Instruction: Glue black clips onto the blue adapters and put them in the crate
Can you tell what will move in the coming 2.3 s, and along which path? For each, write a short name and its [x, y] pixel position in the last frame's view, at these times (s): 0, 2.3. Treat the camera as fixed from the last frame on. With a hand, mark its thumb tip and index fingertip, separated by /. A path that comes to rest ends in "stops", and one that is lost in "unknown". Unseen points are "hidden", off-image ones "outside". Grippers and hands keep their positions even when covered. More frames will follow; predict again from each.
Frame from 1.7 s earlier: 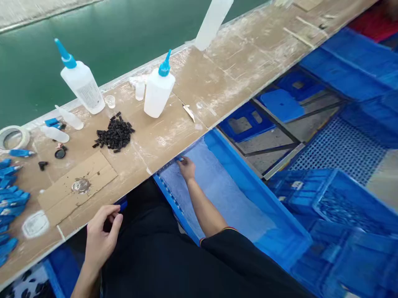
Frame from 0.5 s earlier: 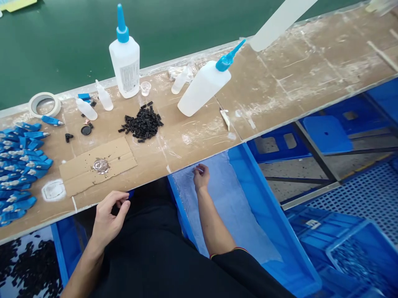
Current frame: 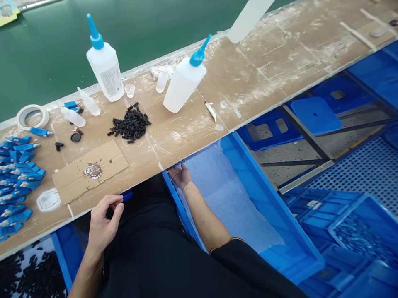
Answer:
left hand: [121, 203]/[123, 200] [25, 227]/[15, 230]
right hand: [180, 161]/[174, 165] [139, 160]/[148, 157]

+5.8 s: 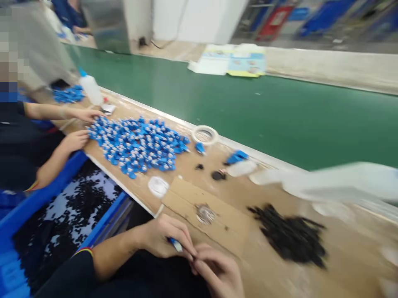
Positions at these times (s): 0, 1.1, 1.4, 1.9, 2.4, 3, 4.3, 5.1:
blue adapter with white tip: [175, 244] [168, 201] [169, 201] [169, 201] [183, 210] [190, 226] [187, 233] [177, 225]
small black clip: hidden [213, 215] [226, 218] [246, 221] [230, 228] [198, 231] hidden hidden
left hand: [198, 270]/[197, 263] [171, 204]/[172, 195] [171, 204]/[172, 195] [171, 203]/[172, 195] [190, 217]/[190, 206] [196, 242]/[193, 220] [192, 245]/[195, 229] [186, 253]/[183, 225]
right hand: [195, 263]/[192, 270] [219, 222]/[213, 220] [228, 223]/[226, 222] [245, 224]/[248, 224] [229, 233]/[231, 233] [200, 236]/[196, 233] [192, 240]/[197, 240] unknown

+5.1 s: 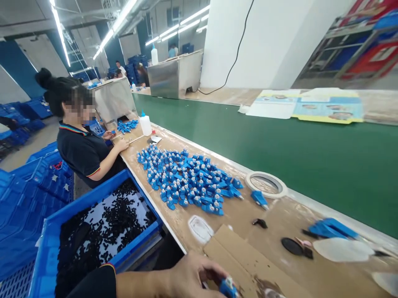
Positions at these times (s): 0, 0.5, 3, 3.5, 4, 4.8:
blue adapter with white tip: [228, 288] outside hidden hidden hidden hidden
blue adapter with white tip: hidden hidden [213, 231] [198, 243] outside outside
left hand: outside/[237, 295] outside [217, 224]/[219, 221] [208, 246]/[202, 236] outside outside

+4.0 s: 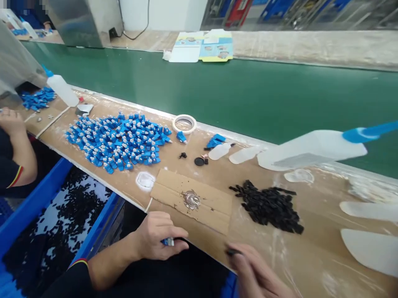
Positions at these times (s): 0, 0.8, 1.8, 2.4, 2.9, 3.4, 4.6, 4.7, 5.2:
blue adapter with white tip: [169, 242] [164, 228] [155, 204] [164, 206] [167, 204] [161, 203] [172, 212] [173, 211] [180, 214]
small black clip: [233, 251] [181, 232] [196, 199] [207, 201] [214, 201] [199, 199] [194, 212] [195, 214] [190, 216]
left hand: [185, 243]/[186, 235] [184, 237]/[185, 229] [162, 211]/[155, 195] [163, 203]/[162, 196] [166, 203]/[166, 193] [161, 202]/[162, 193] [172, 212]/[173, 202] [173, 208]/[176, 202] [179, 216]/[182, 206]
right hand: [228, 248]/[221, 242] [184, 234]/[183, 233] [200, 204]/[196, 205] [208, 205]/[207, 205] [215, 205]/[216, 204] [203, 201]/[203, 205] [192, 216]/[195, 212] [193, 218]/[196, 214] [191, 220]/[189, 219]

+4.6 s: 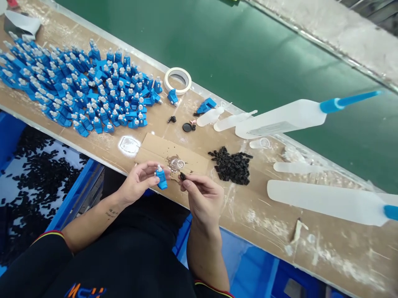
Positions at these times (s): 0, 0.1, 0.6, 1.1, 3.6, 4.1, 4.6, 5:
blue adapter with white tip: [161, 178] [163, 177] [169, 179] [170, 182] [269, 275] [228, 226] hidden hidden
left hand: [162, 178]/[162, 168] [163, 174]/[166, 168] [169, 181]/[170, 171] [171, 188]/[173, 176] unknown
right hand: [181, 180]/[183, 177] [182, 182]/[184, 178] [180, 184]/[179, 183] [178, 188]/[172, 189] [280, 282]/[266, 281] [231, 217]/[227, 220] [267, 226]/[256, 221] [233, 173]/[228, 173]

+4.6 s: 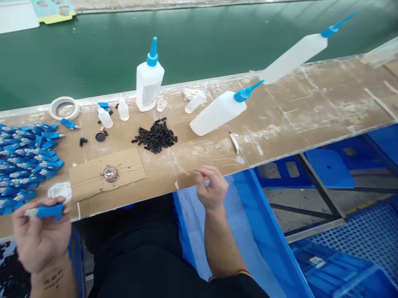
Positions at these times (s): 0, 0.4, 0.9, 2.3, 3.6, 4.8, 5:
blue adapter with white tip: hidden [58, 224] [101, 209] [86, 227] [76, 209] [86, 203] [86, 204]
small black clip: hidden hidden [131, 194] [94, 212] [109, 179] [117, 171] [111, 177]
right hand: [200, 171]/[197, 171] [157, 151]/[157, 152] [138, 194]/[131, 195] [105, 214]/[87, 219] [113, 179]/[109, 183] [118, 176]/[118, 173] [113, 179]/[113, 178]

